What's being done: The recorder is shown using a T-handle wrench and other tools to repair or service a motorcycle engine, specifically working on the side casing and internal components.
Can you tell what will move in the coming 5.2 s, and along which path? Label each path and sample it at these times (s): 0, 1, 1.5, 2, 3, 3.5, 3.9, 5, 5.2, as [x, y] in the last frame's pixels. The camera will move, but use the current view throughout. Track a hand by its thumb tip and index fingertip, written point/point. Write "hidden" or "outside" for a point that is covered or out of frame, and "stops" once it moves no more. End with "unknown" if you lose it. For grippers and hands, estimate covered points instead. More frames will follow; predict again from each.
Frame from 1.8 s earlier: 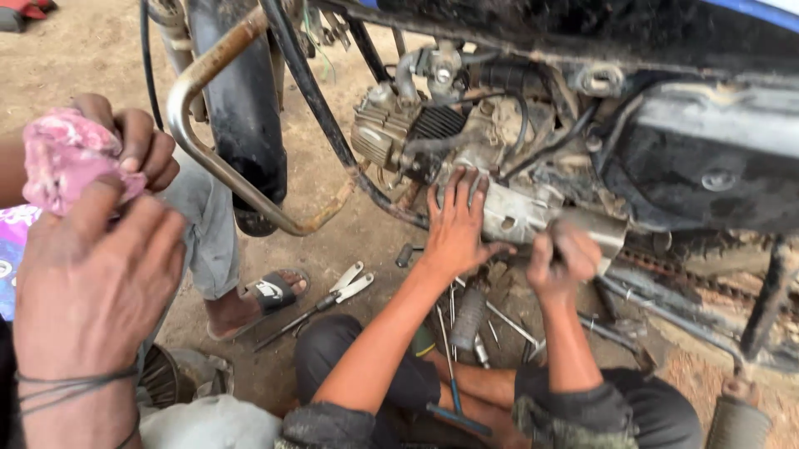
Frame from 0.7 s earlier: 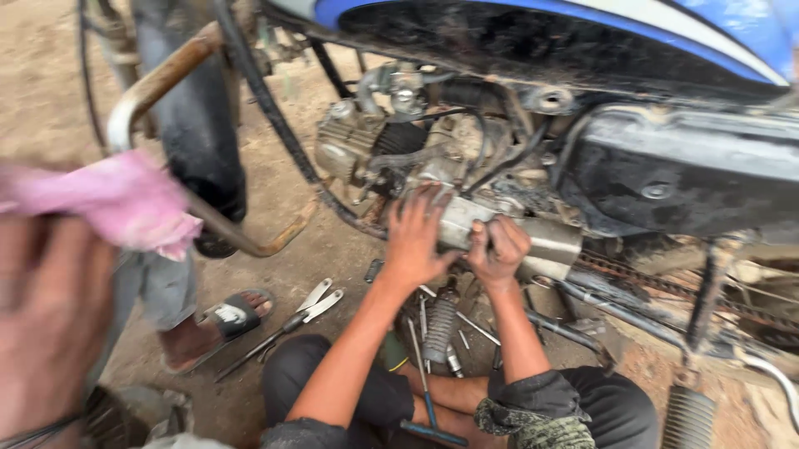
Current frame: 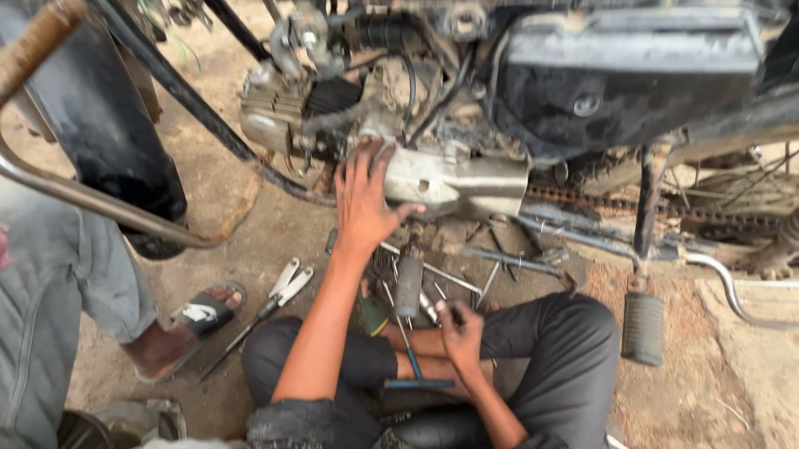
black motorcycle seat cushion: [437, 429] [437, 429] [437, 429] [437, 429] [437, 429] [430, 426] [416, 412] outside [411, 437]
right hand: [444, 300]/[449, 313] [457, 310]/[456, 300] [466, 307]/[463, 303] [463, 312]/[457, 311] [486, 313]/[482, 309] outside/[610, 445] [581, 435]/[595, 436] unknown

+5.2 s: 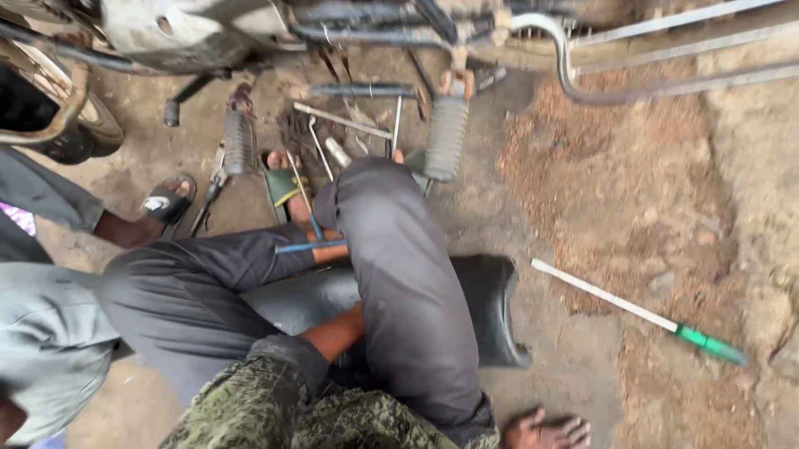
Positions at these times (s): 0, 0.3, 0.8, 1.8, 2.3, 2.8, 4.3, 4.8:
blue T-handle wrench: [310, 215] [310, 215] [310, 215] [243, 227] [207, 229] [165, 230] stops
black motorcycle seat cushion: [350, 306] [342, 355] hidden hidden hidden hidden hidden hidden
left hand: [415, 317]/[419, 298] [431, 367]/[433, 348] [398, 408]/[405, 391] [267, 276]/[270, 262] [239, 173]/[215, 147] [264, 180]/[242, 149] [262, 156]/[252, 110] [180, 123]/[179, 114]
right hand: [547, 406]/[581, 419] [557, 405]/[594, 417] outside outside [449, 446]/[463, 428] unknown

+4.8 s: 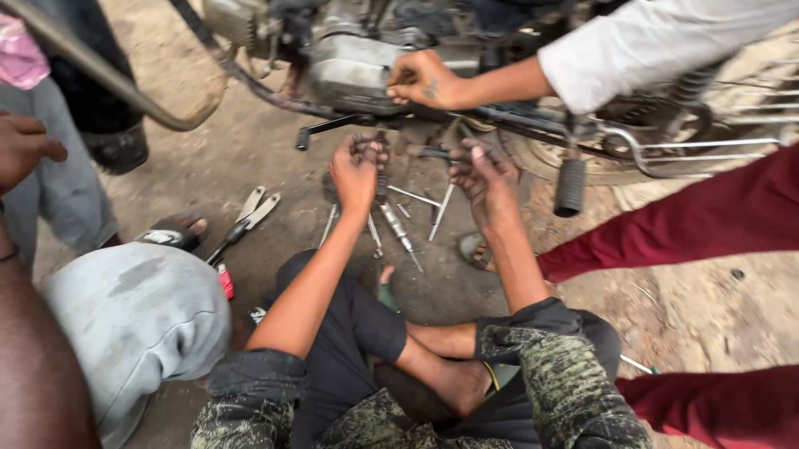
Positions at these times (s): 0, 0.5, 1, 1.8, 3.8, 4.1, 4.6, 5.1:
blue T-handle wrench: [326, 233] [326, 233] [326, 233] [326, 233] [326, 233] [326, 233] [430, 255] [401, 253]
left hand: [375, 145]/[374, 137] [356, 98]/[349, 80] [379, 76]/[353, 50] [391, 80]/[364, 67] [376, 85]/[368, 79] [400, 84]/[389, 53] [403, 98]/[399, 76] [414, 150]/[417, 140]
right hand: [477, 149]/[466, 142] [404, 140]/[405, 134] [413, 196]/[416, 195] [425, 252]/[425, 253] [361, 247]/[366, 242] [332, 252]/[340, 253] [434, 251]/[426, 261] [401, 227]/[392, 239]

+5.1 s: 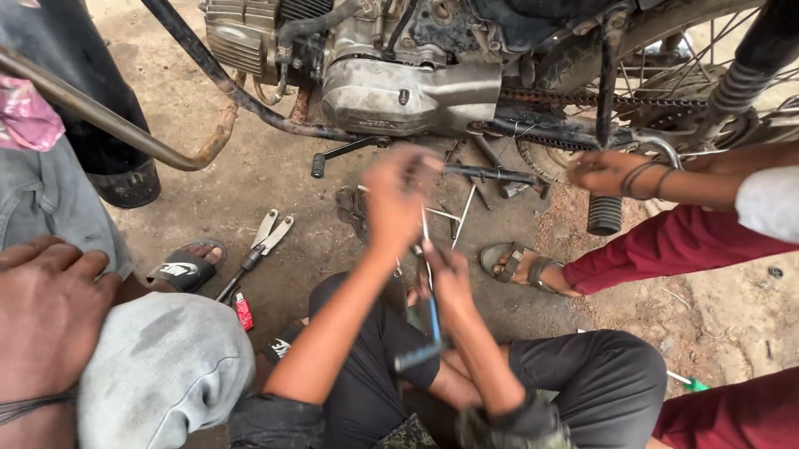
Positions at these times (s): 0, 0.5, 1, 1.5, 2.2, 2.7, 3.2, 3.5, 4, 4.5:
blue T-handle wrench: [429, 281] [404, 207] [407, 203] [396, 220] [422, 213] [424, 198] [428, 215] [430, 219] [461, 250] [415, 225]
left hand: [440, 172]/[443, 161] [406, 145]/[400, 125] [369, 186]/[368, 176] [375, 274]/[377, 278] [383, 309]/[397, 306] [425, 286]/[420, 244] [403, 277]/[382, 262] [412, 279]/[425, 257] [416, 302]/[427, 220] [428, 235]/[436, 238]
right hand: [426, 247]/[416, 259] [403, 191]/[387, 196] [410, 179]/[384, 181] [396, 179]/[370, 183] [401, 202]/[397, 226] [404, 191]/[397, 209] [413, 192]/[402, 207] [430, 235]/[412, 243] [472, 283]/[465, 273] [428, 308]/[430, 298]

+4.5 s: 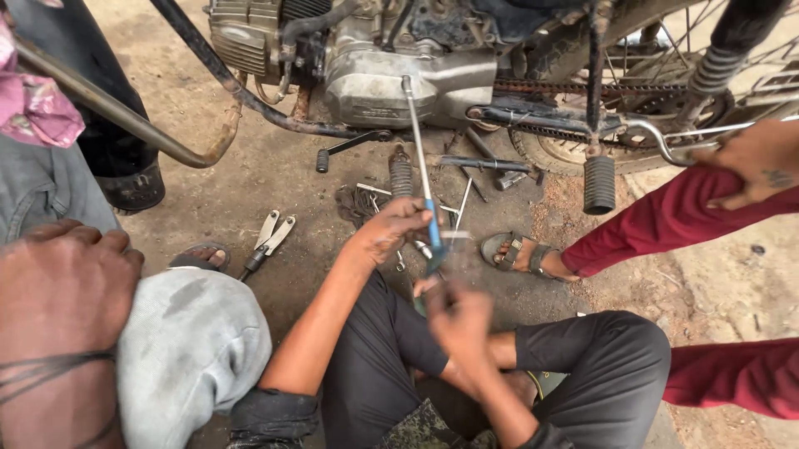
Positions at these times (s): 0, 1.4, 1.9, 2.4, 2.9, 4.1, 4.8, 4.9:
blue T-handle wrench: [426, 187] [429, 177] [451, 149] [430, 191] [435, 193] stops
left hand: [431, 214]/[439, 218] [429, 144]/[438, 154] [434, 135]/[445, 121] [439, 205]/[449, 204] [441, 168]/[446, 181] [444, 222]/[451, 214] [438, 182]/[446, 197] [434, 180]/[443, 196]
right hand: [434, 280]/[436, 272] [419, 299]/[424, 270] [440, 259]/[457, 236] [468, 270]/[471, 277] [430, 310]/[431, 302] [413, 290]/[409, 279] [424, 324]/[437, 285] [442, 313]/[473, 258]

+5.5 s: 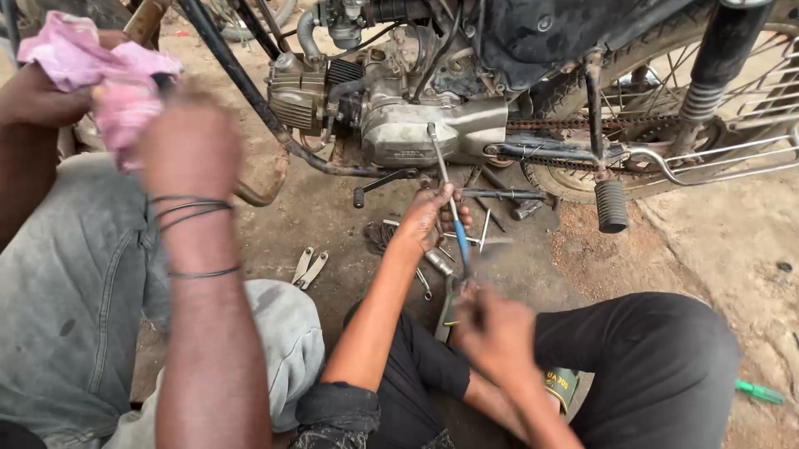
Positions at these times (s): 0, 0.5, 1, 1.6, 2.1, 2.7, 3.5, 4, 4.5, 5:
blue T-handle wrench: [452, 206] [451, 210] [458, 213] [450, 216] [444, 212] [447, 223] [443, 223] [440, 229] [434, 232] [455, 229]
left hand: [449, 186]/[457, 201] [446, 177]/[454, 191] [460, 224]/[475, 221] [457, 217]/[462, 225] [448, 205]/[455, 217] [452, 246]/[467, 242] [448, 237]/[452, 243] [452, 233]/[453, 244] [437, 224]/[444, 236] [464, 264]/[468, 258]
right hand: [456, 311]/[467, 294] [446, 321]/[459, 285] [448, 277]/[442, 310] [445, 318]/[452, 310] [444, 295]/[466, 256] [453, 281]/[439, 315] [464, 321]/[492, 270] [437, 327]/[468, 290] [438, 323]/[470, 273] [453, 308]/[465, 286]

